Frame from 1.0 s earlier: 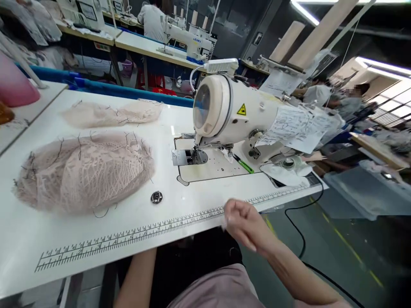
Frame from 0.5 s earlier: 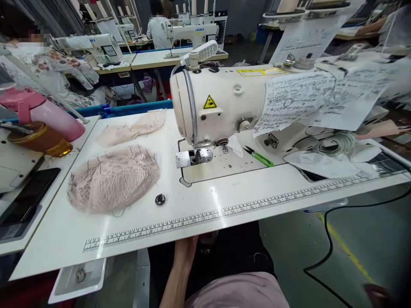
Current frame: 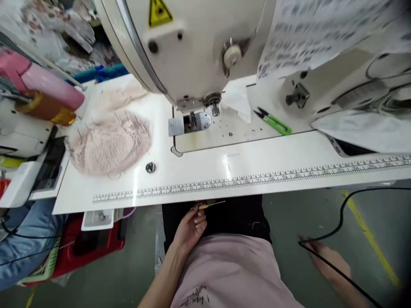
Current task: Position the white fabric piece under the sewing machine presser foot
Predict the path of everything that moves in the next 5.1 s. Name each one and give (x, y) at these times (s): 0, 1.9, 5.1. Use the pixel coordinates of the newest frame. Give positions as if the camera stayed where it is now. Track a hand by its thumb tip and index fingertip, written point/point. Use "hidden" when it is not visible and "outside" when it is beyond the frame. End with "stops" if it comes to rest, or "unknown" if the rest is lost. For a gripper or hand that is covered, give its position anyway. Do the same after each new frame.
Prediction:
small white fabric piece: (238, 101) (236, 123) (195, 131)
wooden-handled awl: (207, 205) (178, 225) hidden
left hand: (199, 209)/(198, 208) (171, 234)/(176, 226) unknown
right hand: (302, 230)/(305, 245) (243, 140)/(235, 127) (188, 148)/(189, 147)

